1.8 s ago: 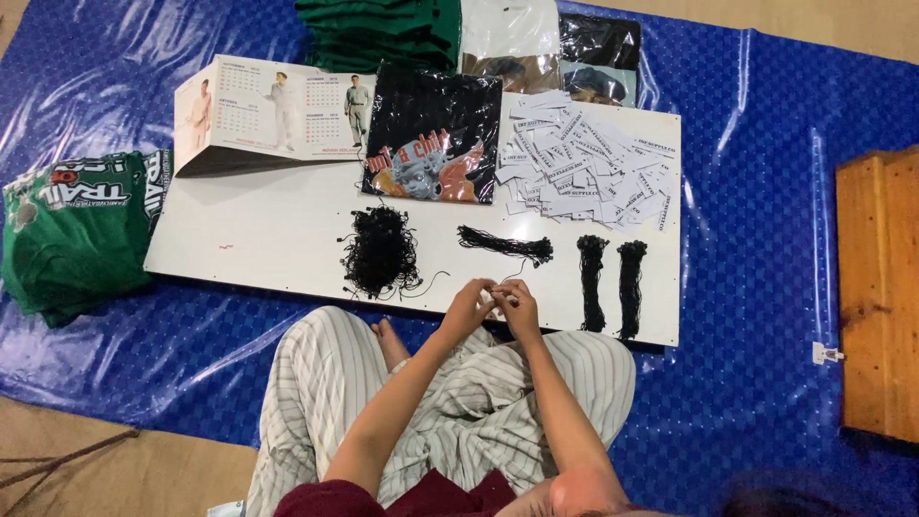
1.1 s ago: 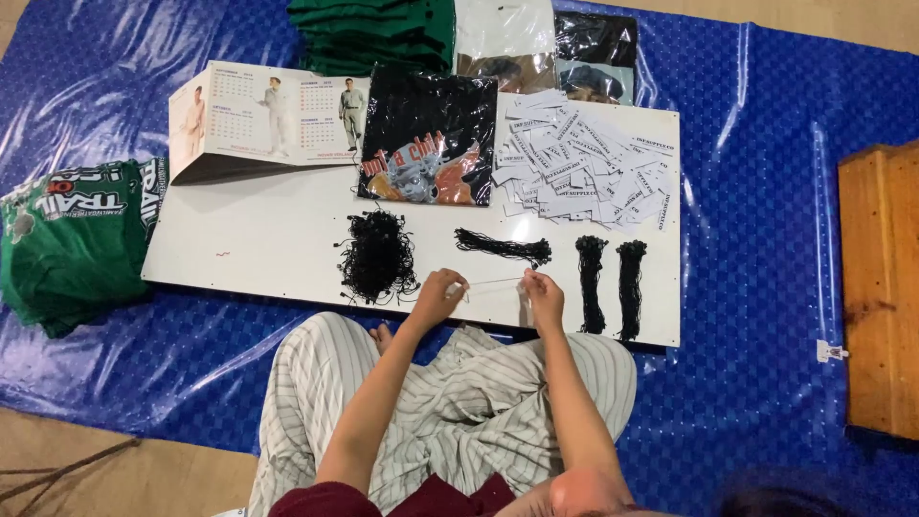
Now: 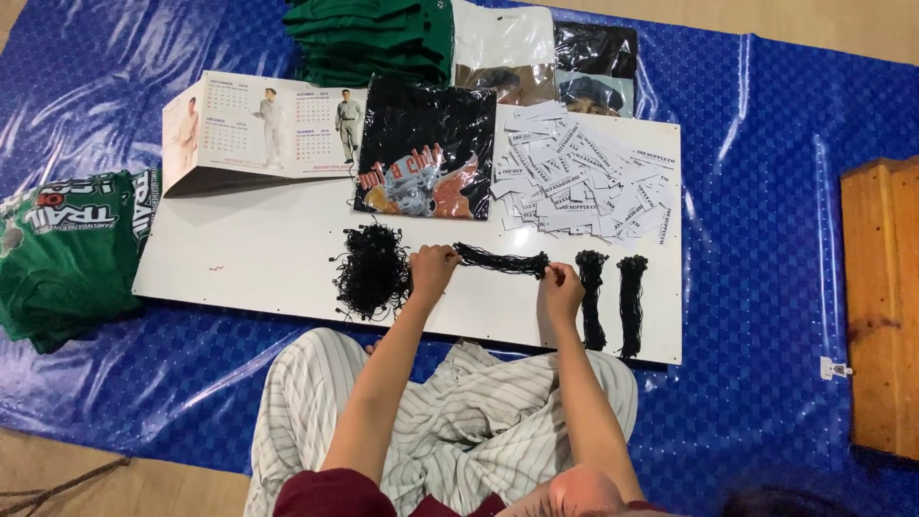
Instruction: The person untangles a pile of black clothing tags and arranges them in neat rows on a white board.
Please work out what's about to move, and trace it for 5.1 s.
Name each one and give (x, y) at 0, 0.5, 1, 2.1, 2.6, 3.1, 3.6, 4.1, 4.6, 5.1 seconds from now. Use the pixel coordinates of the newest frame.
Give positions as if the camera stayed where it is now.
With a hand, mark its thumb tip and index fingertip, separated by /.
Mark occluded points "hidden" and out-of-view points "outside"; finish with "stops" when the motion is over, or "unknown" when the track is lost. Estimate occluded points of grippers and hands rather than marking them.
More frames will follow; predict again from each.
black tag string: hidden hidden hidden (421, 289) (464, 300) (478, 288) (496, 272) (502, 260) stops
left hand: (459, 259)/(454, 258) (443, 256)/(436, 250) (439, 297)/(437, 294) (432, 286)/(425, 289) (468, 301)/(465, 296) (449, 293)/(453, 284) (452, 276)/(449, 270) (456, 261)/(455, 256) (459, 259)/(455, 252) (451, 260)/(449, 252)
right hand: (547, 268)/(549, 266) (552, 269)/(559, 262) (548, 276)/(554, 267) (540, 283)/(543, 274) (471, 297)/(467, 293) (512, 284)/(509, 285) (546, 271)/(542, 272) stops

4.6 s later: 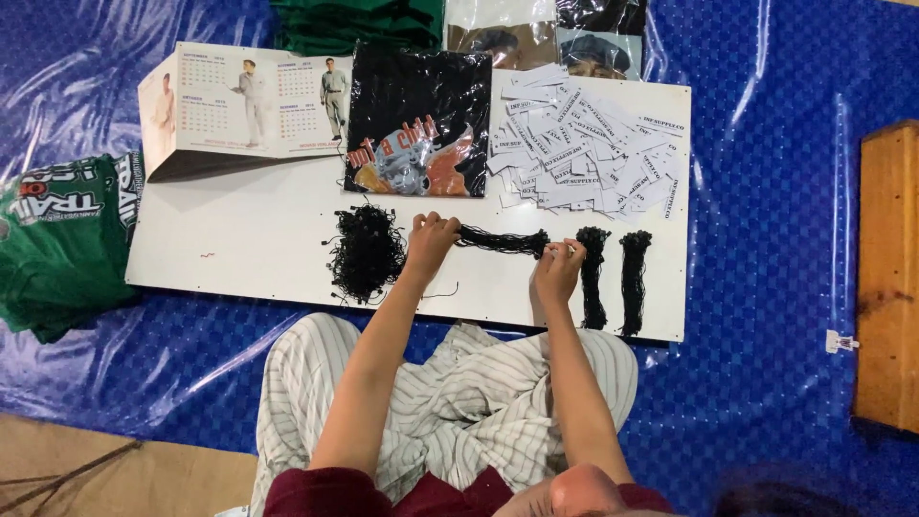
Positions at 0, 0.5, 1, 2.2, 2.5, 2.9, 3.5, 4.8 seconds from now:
black tag string: hidden hidden hidden (420, 268) (421, 267) (418, 269) (418, 275) (469, 270)
left hand: (458, 237)/(455, 229) (450, 237)/(448, 229) (406, 280)/(401, 275) (422, 264)/(409, 264) (422, 264)/(413, 262) (410, 262)/(406, 264) (442, 282)/(443, 282) (421, 267)/(423, 264)
right hand: (545, 250)/(549, 251) (551, 250)/(551, 246) (555, 255)/(548, 244) (552, 259)/(548, 246) (552, 261)/(547, 248) (551, 260)/(547, 247) (526, 269)/(525, 257) (519, 275)/(525, 275)

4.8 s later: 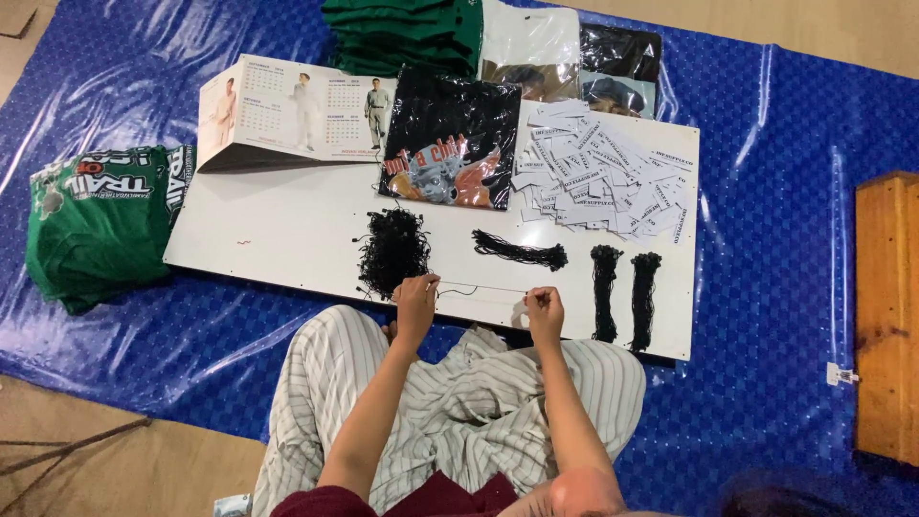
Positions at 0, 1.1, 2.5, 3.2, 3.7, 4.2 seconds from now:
black tag string: (481, 287) (520, 260) hidden hidden hidden hidden
black tag string: hidden hidden (470, 291) (522, 310) (488, 300) (494, 274)
left hand: (437, 281)/(439, 278) (481, 253)/(478, 250) (476, 297)/(470, 295) (534, 317)/(529, 319) (471, 274)/(473, 272) (454, 259)/(451, 251)
right hand: (528, 295)/(534, 296) (563, 267)/(569, 265) (549, 291)/(540, 283) (504, 316)/(497, 296) (503, 324)/(494, 326) (539, 288)/(532, 286)

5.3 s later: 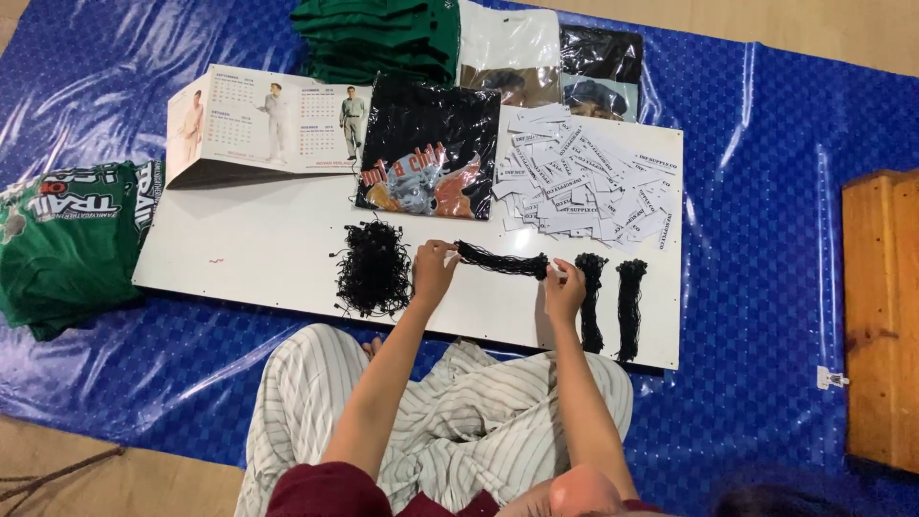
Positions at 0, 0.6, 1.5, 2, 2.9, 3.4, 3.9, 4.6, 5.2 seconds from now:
black tag string: hidden hidden (420, 300) (425, 301) (458, 321) (479, 285) (498, 262) (497, 266) hidden
left hand: (458, 258)/(455, 253) (425, 306)/(422, 299) (411, 291)/(408, 291) (431, 308)/(428, 308) (458, 324)/(458, 317) (435, 283)/(434, 280) (457, 260)/(450, 255) (452, 257)/(446, 252) (387, 304)/(385, 295)
right hand: (548, 267)/(553, 261) (520, 295)/(522, 285) (514, 304)/(510, 293) (510, 306)/(506, 295) (463, 319)/(463, 317) (525, 290)/(530, 288) (541, 266)/(548, 262) (543, 268)/(552, 264) (519, 288)/(523, 283)

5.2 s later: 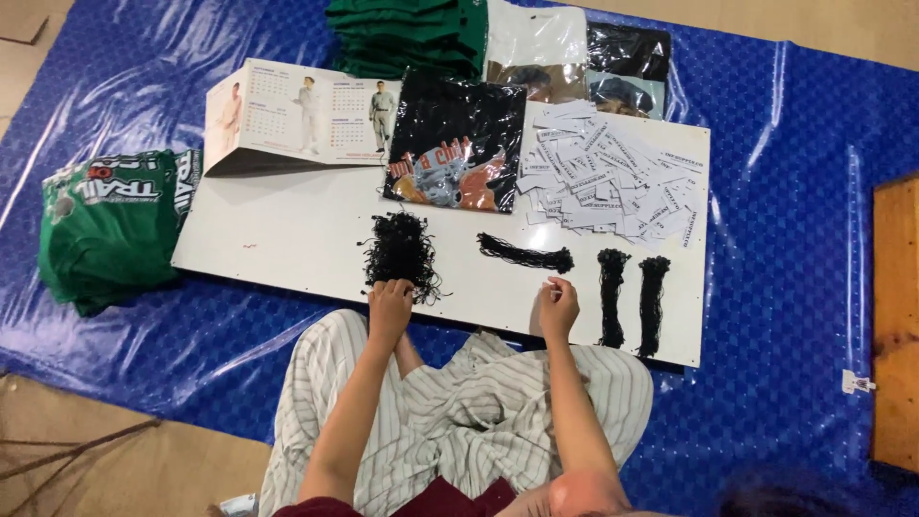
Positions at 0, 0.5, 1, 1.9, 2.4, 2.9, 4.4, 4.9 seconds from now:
black tag string: hidden hidden hidden (478, 318) (490, 309) (521, 274) hidden hidden
left hand: (412, 296)/(411, 288) (408, 284)/(413, 279) (418, 283)/(413, 279) (487, 318)/(482, 316) (478, 312)/(474, 310) (477, 274)/(474, 271) (420, 239)/(402, 227) (408, 245)/(405, 242)
right hand: (544, 285)/(548, 280) (542, 288)/(543, 283) (541, 288)/(542, 284) (508, 302)/(504, 295) (513, 303)/(514, 300) (569, 274)/(574, 274) (570, 279)/(572, 274) (572, 285)/(572, 278)

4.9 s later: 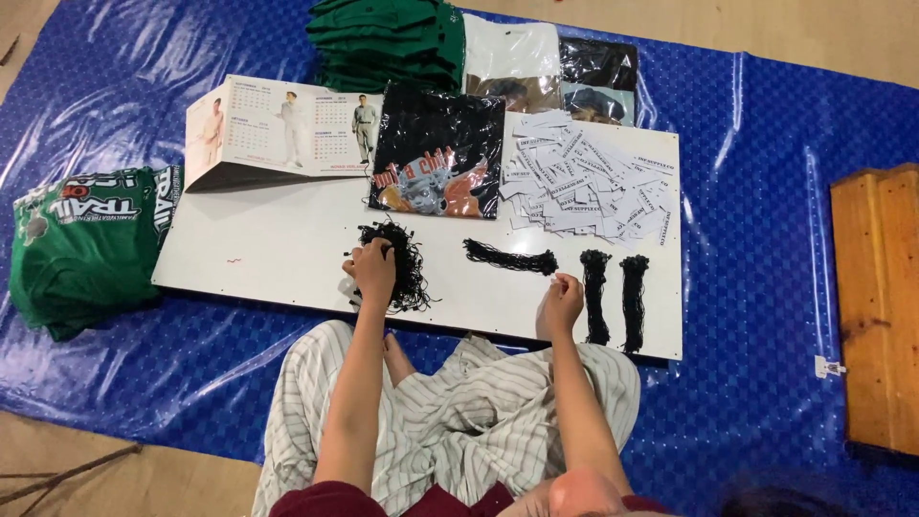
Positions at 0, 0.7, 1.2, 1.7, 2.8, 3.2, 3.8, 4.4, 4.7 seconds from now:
black tag string: hidden hidden (430, 285) (479, 322) (494, 278) (506, 264) (508, 266) hidden hidden
left hand: (391, 249)/(388, 246) (387, 258)/(386, 256) (444, 295)/(448, 291) (489, 328)/(485, 321) (452, 280)/(445, 278) (465, 260)/(460, 259) (467, 261)/(462, 257) (392, 281)/(390, 266) (369, 277)/(372, 272)
right hand: (554, 283)/(554, 276) (556, 285)/(555, 278) (557, 288)/(556, 279) (519, 300)/(515, 298) (539, 276)/(544, 276) (550, 267)/(557, 265) (550, 268)/(557, 266) (550, 273)/(556, 271) (545, 275)/(551, 273)

